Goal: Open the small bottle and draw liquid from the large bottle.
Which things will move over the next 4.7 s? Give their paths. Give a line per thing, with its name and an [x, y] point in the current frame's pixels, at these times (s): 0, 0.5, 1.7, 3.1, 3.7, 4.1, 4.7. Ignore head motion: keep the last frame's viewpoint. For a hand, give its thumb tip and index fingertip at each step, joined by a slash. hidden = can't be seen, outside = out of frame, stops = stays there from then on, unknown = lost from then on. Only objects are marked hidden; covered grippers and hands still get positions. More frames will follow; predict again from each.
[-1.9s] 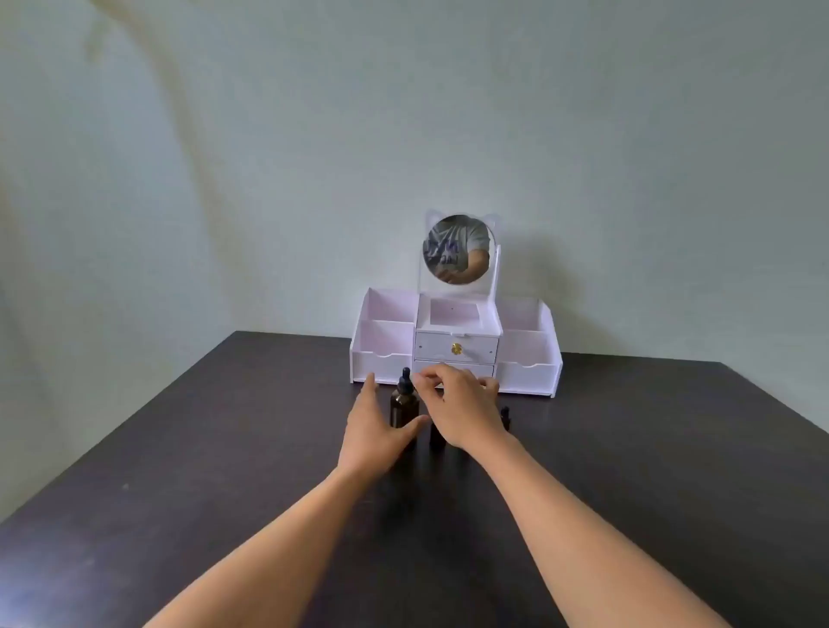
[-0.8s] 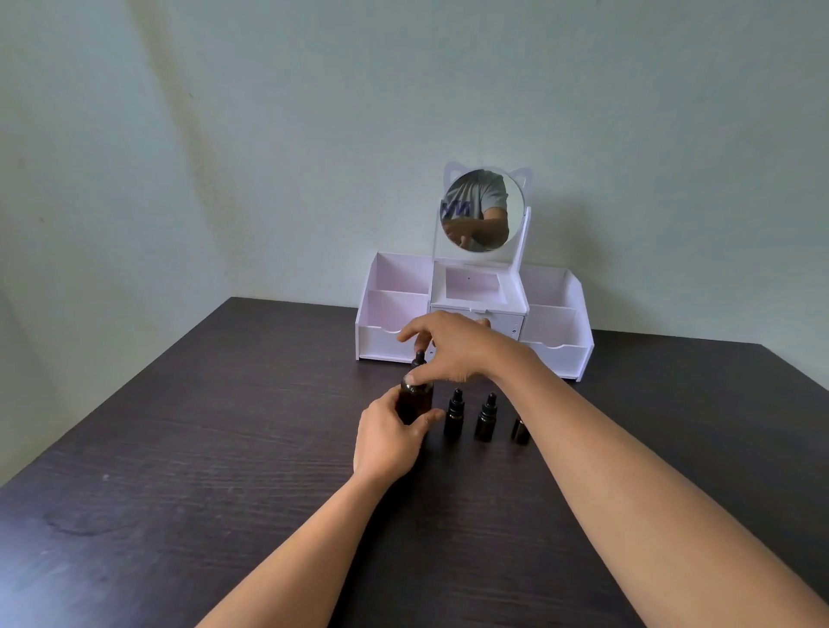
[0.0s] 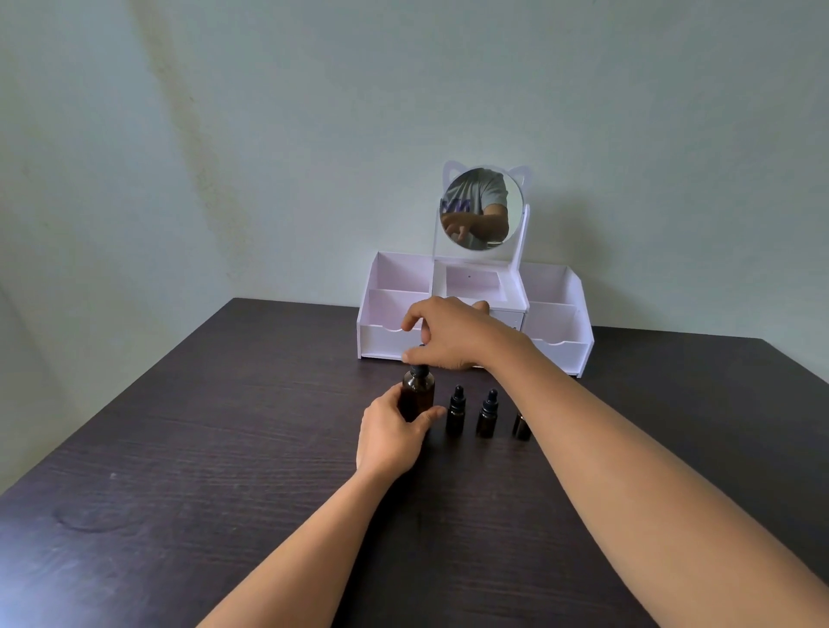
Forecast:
small dark glass bottle: [455, 420] [455, 420] [459, 427] [416, 449] stops
small black bottle cap: [459, 395] [459, 395] [461, 400] [415, 431] [419, 431] stops
left hand: [443, 404]/[420, 383] [444, 406]/[421, 386] [446, 426]/[387, 376] [435, 447]/[422, 435] [437, 451]/[418, 432] stops
right hand: [404, 350]/[402, 326] [410, 346]/[404, 329] [455, 404]/[451, 388] [414, 425]/[410, 417] [422, 419]/[410, 407] [410, 421]/[405, 401] [424, 404]/[416, 402]

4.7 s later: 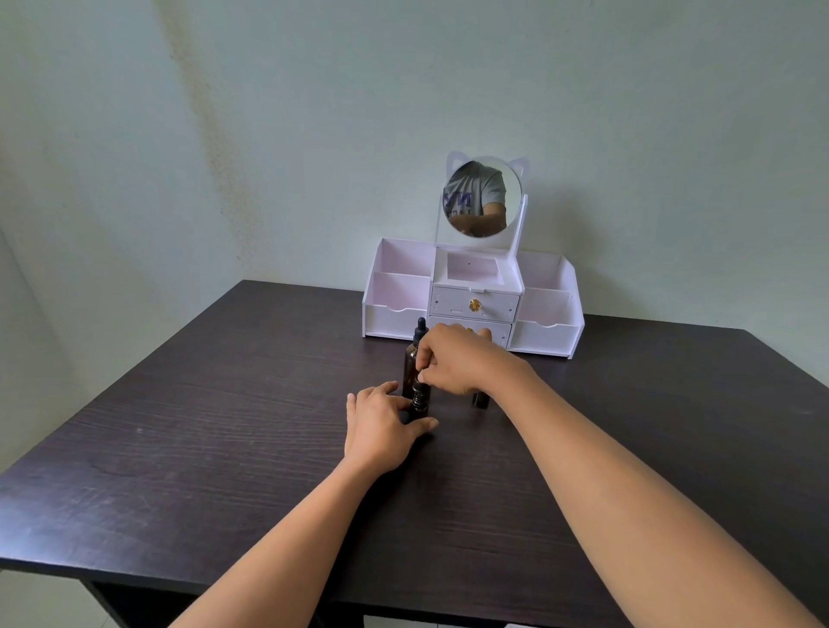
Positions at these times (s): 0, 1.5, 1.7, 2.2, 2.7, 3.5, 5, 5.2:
black-capped glass dropper: [421, 330] [421, 330] [421, 330] [421, 335] [419, 335] [420, 336] [420, 334] [424, 311]
small black bottle cap: [421, 388] [439, 373] [437, 377] [436, 385] stops
right hand: [423, 369]/[416, 368] [455, 368]/[449, 363] [450, 372]/[445, 365] [416, 310]/[422, 317] [418, 312]/[421, 316] [420, 313]/[421, 319] [418, 313]/[420, 317] [419, 295]/[424, 301]

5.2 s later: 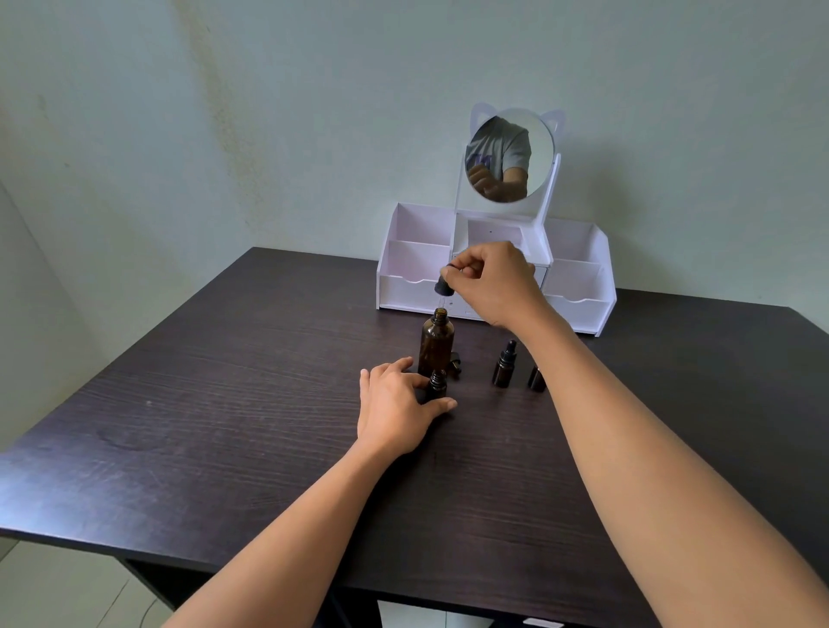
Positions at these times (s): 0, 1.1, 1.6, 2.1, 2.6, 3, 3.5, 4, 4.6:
black-capped glass dropper: [446, 285] [454, 301] [450, 310] [450, 313] [449, 312] [443, 321] [442, 323] [460, 270] [450, 275]
right hand: [440, 267]/[444, 274] [456, 279]/[461, 287] [449, 288]/[455, 293] [447, 288]/[453, 295] [448, 286]/[453, 295] [443, 297]/[447, 307] [443, 298]/[446, 306] [464, 248]/[466, 258] [454, 253]/[455, 258]

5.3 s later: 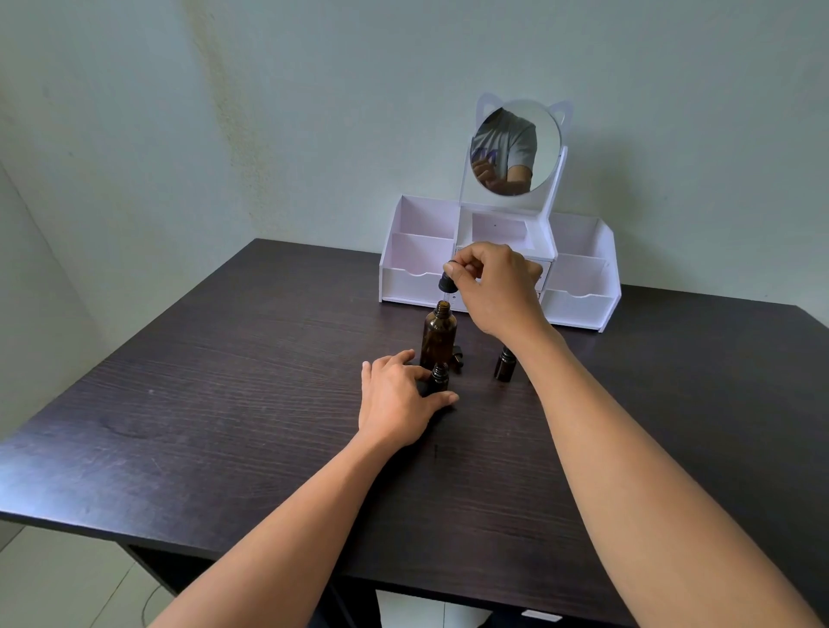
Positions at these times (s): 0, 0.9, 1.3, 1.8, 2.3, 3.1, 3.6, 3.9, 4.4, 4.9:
black-capped glass dropper: [448, 282] [444, 292] [442, 297] [443, 289] [466, 236] [463, 287] [453, 306] [453, 310] [447, 315] [445, 317]
right hand: [449, 257]/[450, 266] [445, 268]/[444, 278] [444, 271]/[445, 281] [443, 264]/[445, 274] [470, 210]/[471, 220] [467, 260]/[469, 269] [454, 277]/[457, 282] [453, 283]/[454, 286] [448, 292]/[451, 298] [448, 293]/[449, 298]

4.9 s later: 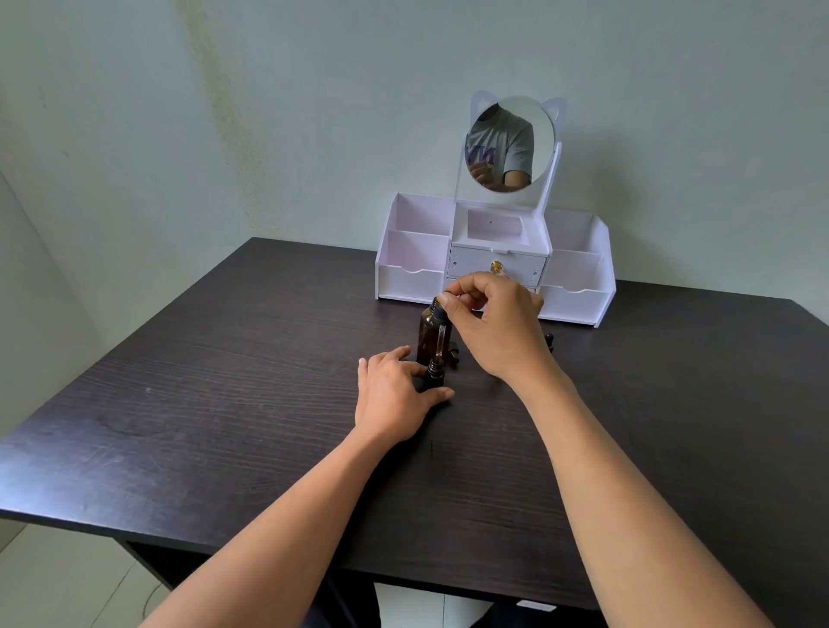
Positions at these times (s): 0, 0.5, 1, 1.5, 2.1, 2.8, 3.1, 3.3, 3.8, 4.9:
black-capped glass dropper: [440, 313] [442, 313] [442, 318] [463, 240] [452, 261] [443, 276] [439, 280] [440, 279] [442, 279] [437, 294]
right hand: [443, 289]/[444, 294] [448, 289]/[445, 293] [447, 293]/[446, 299] [471, 218]/[471, 225] [458, 240]/[457, 242] [453, 263]/[448, 251] [448, 267]/[444, 259] [446, 262]/[446, 258] [450, 262]/[450, 239] [442, 278]/[442, 250]

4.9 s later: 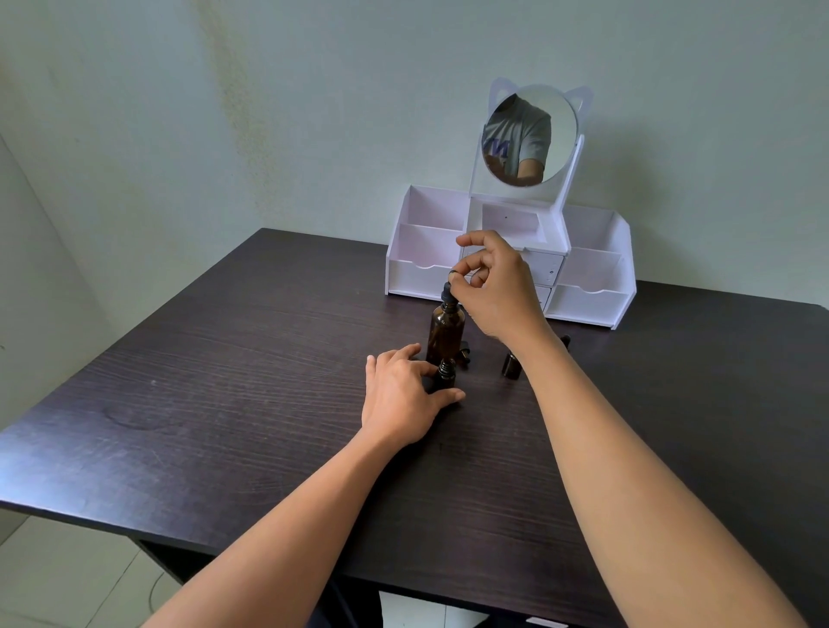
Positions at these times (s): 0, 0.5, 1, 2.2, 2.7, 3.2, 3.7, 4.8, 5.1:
black-capped glass dropper: [449, 293] [450, 298] [450, 298] [484, 235] [463, 294] [460, 303] [462, 308] [458, 314] [458, 314]
right hand: [454, 275]/[456, 246] [455, 279]/[457, 251] [456, 277]/[460, 246] [494, 211]/[526, 159] [469, 274]/[491, 230] [465, 283]/[485, 241] [467, 287]/[482, 248] [462, 293]/[474, 251] [461, 293]/[473, 252]

